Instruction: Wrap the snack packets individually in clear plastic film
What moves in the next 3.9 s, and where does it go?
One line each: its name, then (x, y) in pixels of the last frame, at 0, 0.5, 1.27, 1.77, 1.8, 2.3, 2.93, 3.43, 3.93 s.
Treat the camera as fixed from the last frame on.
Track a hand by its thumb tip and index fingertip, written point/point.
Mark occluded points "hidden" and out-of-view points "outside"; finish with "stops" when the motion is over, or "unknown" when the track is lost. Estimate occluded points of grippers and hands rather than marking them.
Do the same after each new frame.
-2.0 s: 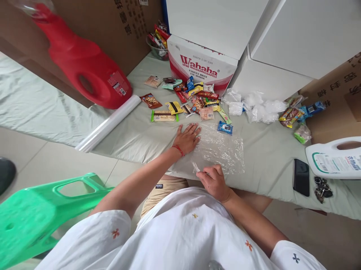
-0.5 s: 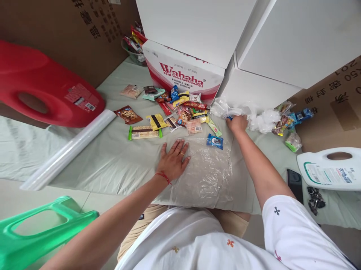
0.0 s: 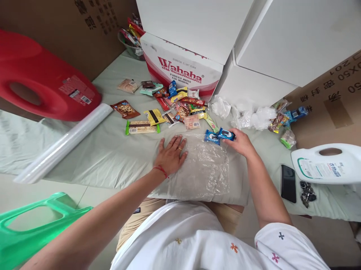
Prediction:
blue cookie packet: (212, 137) (205, 139) (215, 135) (219, 136) (221, 136) (219, 132) (206, 152) (195, 161) (198, 162)
blue cookie packet: (226, 135) (208, 134) (223, 126) (221, 125) (224, 124) (220, 128) (207, 147) (195, 159) (198, 161)
right hand: (225, 140)/(226, 133) (206, 140)/(209, 133) (220, 129)/(224, 125) (218, 130)/(222, 127) (220, 129)/(224, 127) (216, 137)/(222, 130) (203, 155)/(201, 141) (192, 170)/(189, 155) (262, 147)/(266, 145)

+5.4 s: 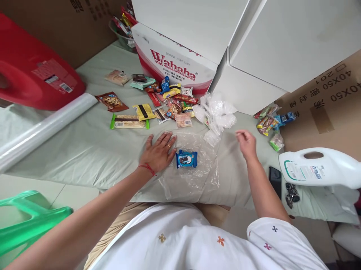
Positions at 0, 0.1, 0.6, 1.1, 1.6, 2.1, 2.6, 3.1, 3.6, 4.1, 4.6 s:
clear plastic film sheet: (190, 167) (190, 167) (190, 167) (188, 165) (189, 163) (188, 165) (187, 166) (183, 150) (192, 149) (195, 152) (189, 158)
left hand: (175, 149)/(177, 137) (175, 150)/(177, 138) (175, 149)/(176, 138) (173, 148)/(177, 138) (164, 142)/(168, 137) (165, 207)/(175, 186) (160, 180)/(164, 180) (157, 138)/(157, 143) (188, 161)/(195, 160) (187, 161)/(195, 160) (178, 162)/(183, 160)

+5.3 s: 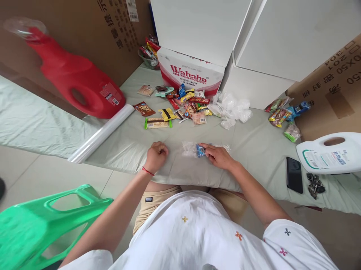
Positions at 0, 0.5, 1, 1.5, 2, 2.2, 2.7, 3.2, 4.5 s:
clear plastic film sheet: (203, 150) (202, 151) (202, 150) (211, 151) (211, 152) (210, 152) (199, 148) (199, 144) (205, 158)
blue cookie packet: (201, 151) (201, 152) (199, 152) (207, 150) (202, 148) (201, 148) (199, 149) (201, 144) (205, 159)
blue cookie packet: (201, 150) (201, 151) (199, 151) (207, 149) (202, 147) (201, 147) (199, 148) (201, 143) (205, 157)
left hand: (169, 149)/(169, 152) (192, 152)/(191, 152) (192, 152)/(188, 154) (201, 149)/(206, 145) (203, 153)/(207, 147) (204, 153)/(207, 148) (199, 157)/(202, 158) (193, 142)/(191, 138) (207, 154)/(207, 152)
right hand: (211, 156)/(207, 159) (213, 158)/(207, 160) (199, 154)/(196, 150) (217, 145)/(214, 140) (217, 148)/(219, 150) (215, 149)/(218, 151) (199, 137)/(196, 140) (189, 158)/(186, 149) (206, 154)/(203, 152)

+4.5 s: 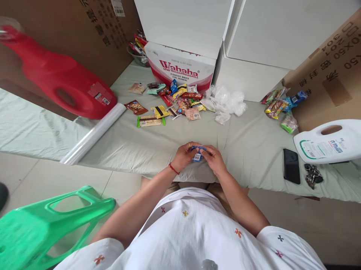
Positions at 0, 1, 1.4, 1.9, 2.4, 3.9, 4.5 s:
clear plastic film sheet: (198, 154) (270, 119) (290, 91) stops
blue cookie packet: (198, 154) (270, 119) (290, 91) stops
blue cookie packet: (198, 152) (270, 118) (290, 91) stops
clear plastic film piece: (222, 118) (222, 118) (222, 118) (229, 108) (207, 153) (210, 159) (209, 160)
left hand: (200, 149)/(202, 147) (166, 154)/(170, 153) (166, 158)/(170, 156) (165, 162)/(169, 160) (202, 151)/(199, 151) (195, 156)/(190, 151) (200, 150)/(197, 153)
right hand: (200, 150)/(197, 148) (276, 111)/(279, 116) (254, 108)/(254, 112) (237, 112)/(238, 113) (220, 154)/(223, 156) (224, 158)/(224, 161) (224, 161)/(224, 163)

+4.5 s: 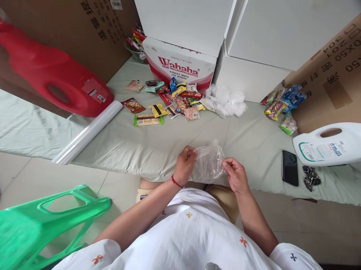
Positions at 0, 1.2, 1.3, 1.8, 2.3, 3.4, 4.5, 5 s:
clear plastic film piece: (208, 161) (191, 158) (191, 157) (185, 151) (192, 153) (195, 145) (193, 151) (193, 150)
left hand: (199, 150)/(196, 153) (168, 140)/(166, 146) (164, 139)/(162, 144) (161, 137)/(159, 142) (159, 144)/(161, 148) (172, 132)/(163, 129) (172, 139)/(171, 146) (166, 147)/(158, 141)
right hand: (223, 162)/(223, 164) (210, 148)/(211, 152) (213, 148)/(215, 151) (198, 157)/(198, 151) (212, 140)/(214, 141) (213, 133)/(216, 133) (222, 145)/(217, 142) (211, 150)/(215, 142)

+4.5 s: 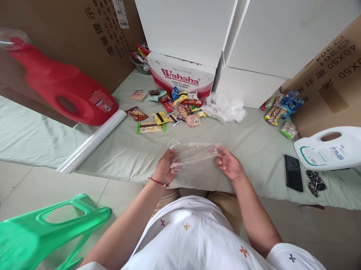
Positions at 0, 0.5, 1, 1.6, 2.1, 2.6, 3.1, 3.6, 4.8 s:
clear plastic film piece: (195, 157) (195, 157) (188, 165) (183, 170) (182, 167) (192, 163) (196, 164) (198, 155) (191, 156)
left hand: (174, 146)/(174, 153) (168, 154)/(160, 148) (169, 168)/(172, 151) (179, 150)/(176, 158) (170, 147)/(169, 155) (159, 145)/(160, 153) (167, 149)/(169, 151) (169, 142)/(164, 138) (163, 150)/(162, 156)
right hand: (224, 151)/(219, 148) (213, 156)/(217, 148) (212, 159)/(211, 146) (201, 159)/(202, 149) (191, 161)/(193, 161) (217, 157)/(218, 159) (210, 144)/(212, 143) (220, 127)/(219, 126) (181, 199)/(173, 189)

